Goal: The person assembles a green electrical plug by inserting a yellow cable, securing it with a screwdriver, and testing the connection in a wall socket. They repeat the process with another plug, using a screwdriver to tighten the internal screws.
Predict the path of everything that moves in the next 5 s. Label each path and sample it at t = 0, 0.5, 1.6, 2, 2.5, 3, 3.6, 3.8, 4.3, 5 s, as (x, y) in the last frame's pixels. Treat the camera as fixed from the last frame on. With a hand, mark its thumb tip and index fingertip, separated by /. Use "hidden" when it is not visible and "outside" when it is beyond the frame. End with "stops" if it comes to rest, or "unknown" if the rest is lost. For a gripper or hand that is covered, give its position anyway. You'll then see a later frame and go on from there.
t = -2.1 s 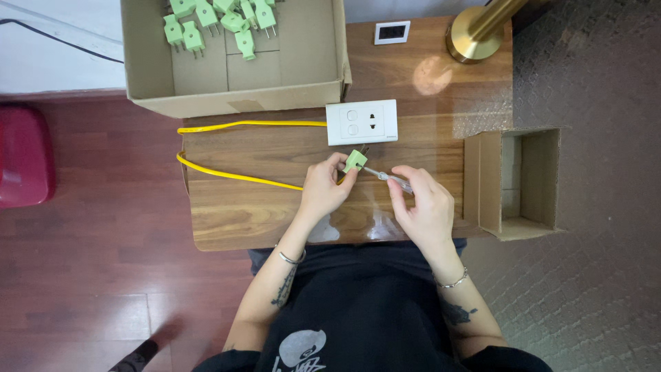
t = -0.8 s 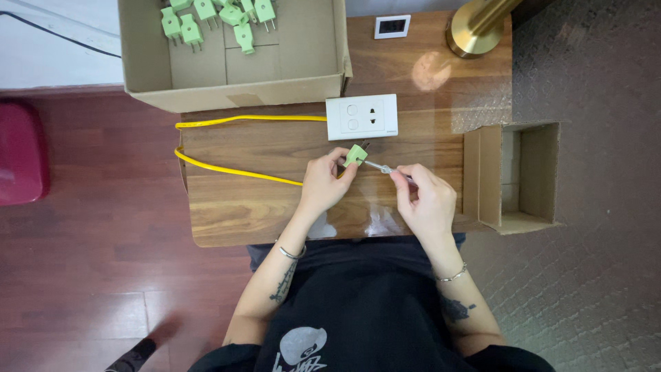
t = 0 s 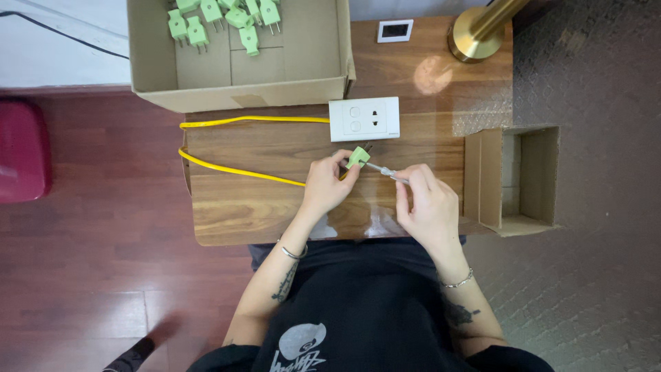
clear-handled screwdriver: (390, 174) (387, 176) (389, 174) (388, 174) (387, 174) (386, 172) (389, 177) (416, 175) (427, 139) (425, 140)
right hand: (400, 184)/(398, 180) (386, 182)/(394, 179) (389, 180)/(395, 178) (390, 181)/(394, 177) (390, 181)/(396, 180) (387, 174)/(397, 177) (393, 182)/(402, 182) (422, 178)/(428, 181) (422, 153)/(433, 160) (391, 170)/(392, 165)

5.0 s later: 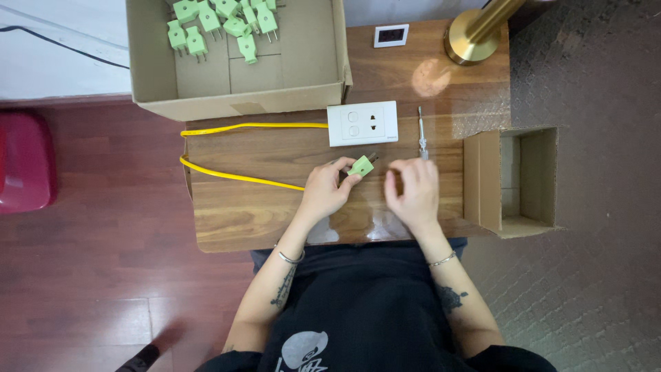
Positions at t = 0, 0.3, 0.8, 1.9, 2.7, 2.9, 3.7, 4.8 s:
green electrical plug: (362, 166) (361, 164) hidden (381, 116) stops
yellow cable: (233, 177) (232, 177) (231, 177) (235, 136) stops
left hand: (357, 177)/(358, 167) (355, 177)/(357, 171) (355, 177)/(354, 169) (361, 138)/(345, 112) (362, 137)/(352, 111) (362, 137)/(353, 113) (362, 139)/(353, 113) (351, 120)/(344, 107)
right hand: (390, 173)/(391, 168) (359, 182)/(355, 171) (356, 169)/(354, 167) (372, 122)/(381, 110) (367, 123)/(379, 110) stops

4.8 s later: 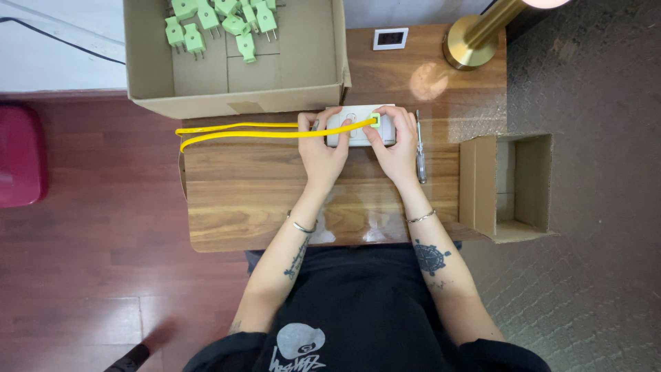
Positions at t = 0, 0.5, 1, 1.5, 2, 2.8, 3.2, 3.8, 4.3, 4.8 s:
left hand: (349, 123)/(342, 109) (351, 127)/(341, 110) (351, 126)/(344, 111) (344, 125)/(344, 112) (342, 125)/(340, 110) (360, 141)/(350, 112) (360, 141)/(350, 113) (359, 141)/(350, 114) (360, 141)/(349, 114) (359, 150)/(353, 147)

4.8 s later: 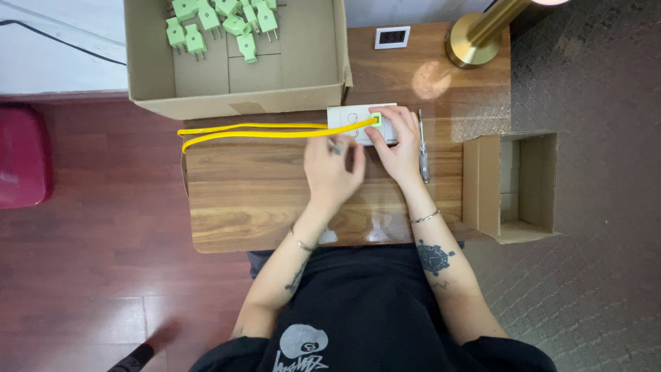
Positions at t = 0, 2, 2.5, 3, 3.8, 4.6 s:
left hand: (361, 150)/(356, 147) (270, 26)/(314, 65) unknown

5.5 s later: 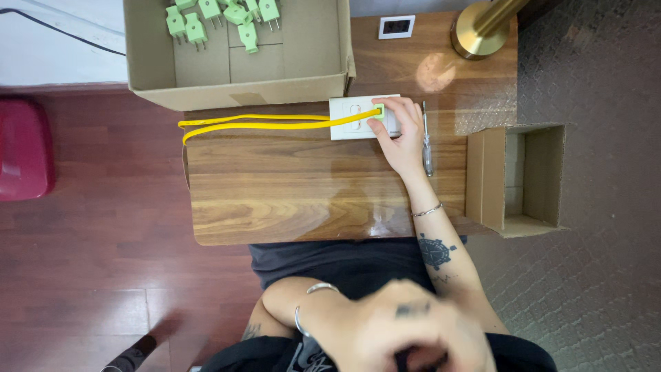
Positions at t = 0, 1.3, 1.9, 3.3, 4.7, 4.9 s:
left hand: (470, 325)/(477, 310) (326, 116)/(324, 128) (325, 115)/(324, 125) (318, 125)/(334, 111) (318, 130)/(336, 118) (319, 128)/(337, 118)

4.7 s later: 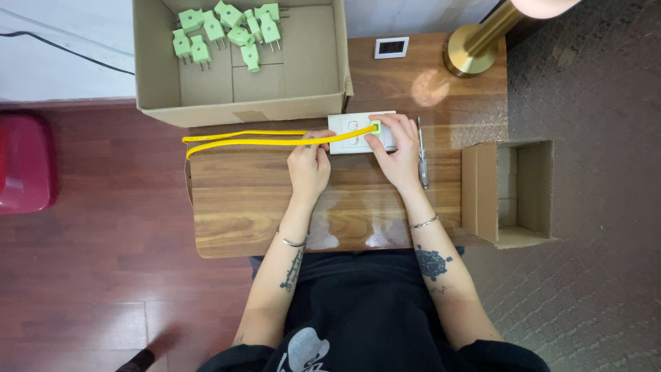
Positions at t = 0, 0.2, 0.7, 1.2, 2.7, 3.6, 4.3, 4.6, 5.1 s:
left hand: (317, 147)/(335, 136) (319, 146)/(335, 136) (323, 144)/(334, 138) (345, 151)/(340, 134) (355, 153)/(348, 127) (354, 153)/(354, 125) (355, 152)/(358, 124) (355, 152)/(356, 123) (353, 144)/(345, 121)

